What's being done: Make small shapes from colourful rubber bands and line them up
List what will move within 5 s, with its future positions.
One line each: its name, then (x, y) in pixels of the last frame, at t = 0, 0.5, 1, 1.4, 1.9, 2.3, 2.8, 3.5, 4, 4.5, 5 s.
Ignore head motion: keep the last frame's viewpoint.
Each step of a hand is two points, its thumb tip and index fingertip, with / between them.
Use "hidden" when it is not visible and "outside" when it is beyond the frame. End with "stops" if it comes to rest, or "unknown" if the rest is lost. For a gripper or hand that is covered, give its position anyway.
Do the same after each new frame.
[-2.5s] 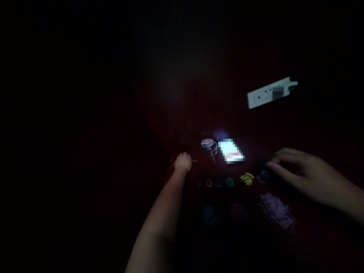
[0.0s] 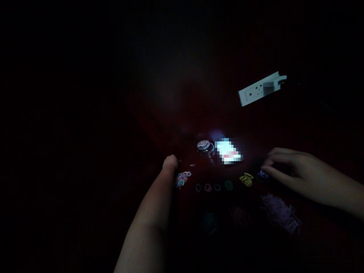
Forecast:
green hair band: hidden hidden hidden hidden hidden hidden (172, 177) (172, 173) (172, 175) (172, 208) (173, 187)
left hand: (181, 162)/(178, 164) (174, 169)/(174, 168) (182, 165)/(180, 165) (187, 168)/(188, 168) (192, 169)/(192, 166) (186, 186)/(181, 183) (175, 178)/(173, 177) (173, 176)/(169, 173) (175, 175)/(172, 175) (174, 202)/(171, 203) (172, 181)/(172, 180)
right hand: (262, 170)/(264, 172) (263, 170)/(265, 171) (263, 170)/(264, 170) (263, 169)/(264, 170) (264, 170)/(265, 170) (263, 168)/(265, 169) (262, 168)/(264, 170) (261, 170)/(264, 173) (261, 172)/(263, 175) (260, 174)/(262, 177) (260, 176)/(265, 181)

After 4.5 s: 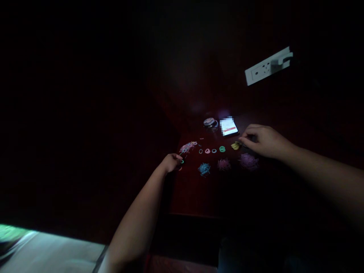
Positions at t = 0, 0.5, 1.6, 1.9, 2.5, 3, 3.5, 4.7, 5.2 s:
green hair band: (182, 162) (183, 149) (218, 149) (223, 148) stops
left hand: (184, 159)/(181, 159) (183, 146)/(182, 146) (219, 149)/(217, 148) (213, 148)/(217, 145) (209, 151)/(217, 149) (208, 148)/(214, 146) (200, 147)/(206, 145) (185, 157)/(186, 159) (199, 150)/(200, 153)
right hand: (239, 139)/(242, 142) (239, 140)/(243, 144) (220, 152)/(216, 150) (227, 147)/(226, 148) (225, 144)/(224, 145) (225, 141)/(224, 141) (219, 162)/(225, 164) (246, 130)/(247, 131) (237, 138)/(234, 139)

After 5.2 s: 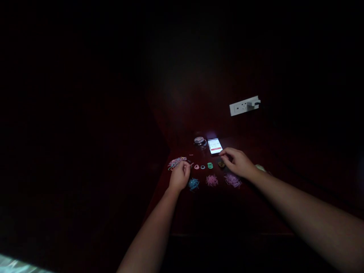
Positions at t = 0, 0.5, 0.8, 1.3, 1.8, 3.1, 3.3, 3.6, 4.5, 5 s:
purple rubber band: (189, 165) (213, 164) (213, 165) (214, 166) (214, 167) hidden hidden hidden hidden hidden
left hand: (189, 165)/(190, 167) (211, 165)/(211, 166) (209, 165)/(209, 166) (210, 166)/(210, 167) (212, 169)/(212, 169) (182, 159)/(184, 159) (178, 161)/(181, 160) (179, 164)/(182, 162) (182, 160)/(183, 162) (199, 161)/(200, 166)
right hand: (223, 156)/(221, 157) (217, 165)/(214, 162) (217, 167)/(214, 165) (218, 166)/(217, 167) (217, 166)/(217, 168) (234, 170)/(237, 172) (232, 160)/(236, 163) (231, 157)/(234, 160) (227, 161)/(232, 164) (221, 165)/(220, 167)

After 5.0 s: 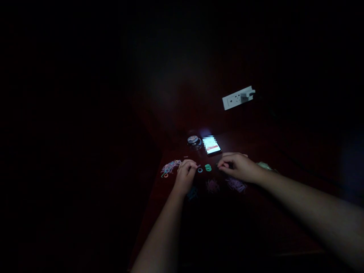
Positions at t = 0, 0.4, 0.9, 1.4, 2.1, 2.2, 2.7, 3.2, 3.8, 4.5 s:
thin pink rubber band: (198, 166) (210, 172) (213, 172) (214, 175) (214, 176) (214, 176) (214, 177) (212, 176) hidden hidden
left hand: (195, 165)/(197, 170) (206, 169)/(208, 174) (210, 173)/(213, 173) (213, 175)/(212, 175) (212, 177)/(212, 177) (211, 177)/(211, 177) (210, 176)/(210, 177) (208, 175)/(208, 177) (208, 181)/(209, 182) (181, 160)/(182, 157)
right hand: (221, 167)/(220, 169) (216, 173)/(213, 172) (216, 173)/(217, 175) (217, 174)/(219, 177) (218, 175)/(218, 177) (218, 175)/(218, 177) (218, 178)/(219, 178) (219, 175)/(220, 177) (219, 174)/(221, 176) (220, 169)/(223, 171)

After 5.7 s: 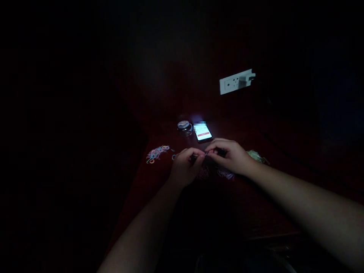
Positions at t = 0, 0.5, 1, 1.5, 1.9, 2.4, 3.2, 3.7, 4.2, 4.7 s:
thin pink rubber band: (206, 154) (205, 153) (206, 155) (197, 165) (197, 168) (197, 168) (204, 163) stops
left hand: (203, 155)/(203, 156) (203, 156)/(202, 155) (201, 156)/(202, 158) (195, 165)/(196, 166) (194, 167)/(196, 167) (194, 169)/(195, 170) (200, 164)/(202, 164) (199, 166)/(201, 166) (201, 166)/(202, 165) (199, 167)/(200, 166)
right hand: (209, 154)/(205, 153) (210, 154)/(208, 154) (210, 154)/(209, 155) (211, 160)/(207, 161) (211, 162)/(204, 168) (212, 159)/(207, 166) (207, 167)/(206, 168) (206, 163)/(203, 163) (206, 163)/(205, 163) (206, 166)/(206, 167)

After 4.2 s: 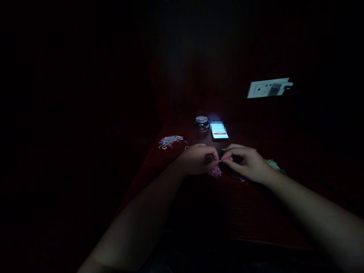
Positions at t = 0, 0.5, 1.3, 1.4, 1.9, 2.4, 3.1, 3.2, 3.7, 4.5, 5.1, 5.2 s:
left hand: (216, 163)/(217, 162) (214, 164)/(214, 163) (209, 166)/(209, 167) (210, 167)/(210, 168) (209, 167)/(210, 168) (175, 137)/(178, 136) (182, 143)/(182, 143) (182, 141)/(182, 142) (217, 149)/(217, 149) (219, 152)/(221, 150) (220, 156)/(220, 153) (219, 155)/(220, 154)
right hand: (223, 161)/(221, 161) (222, 164)/(221, 165) (223, 166)/(223, 168) (222, 168)/(222, 170) (226, 161)/(225, 163) (228, 158)/(228, 161) (227, 157)/(227, 160) (227, 157)/(227, 160) (224, 157)/(223, 152) (226, 155)/(226, 157) stops

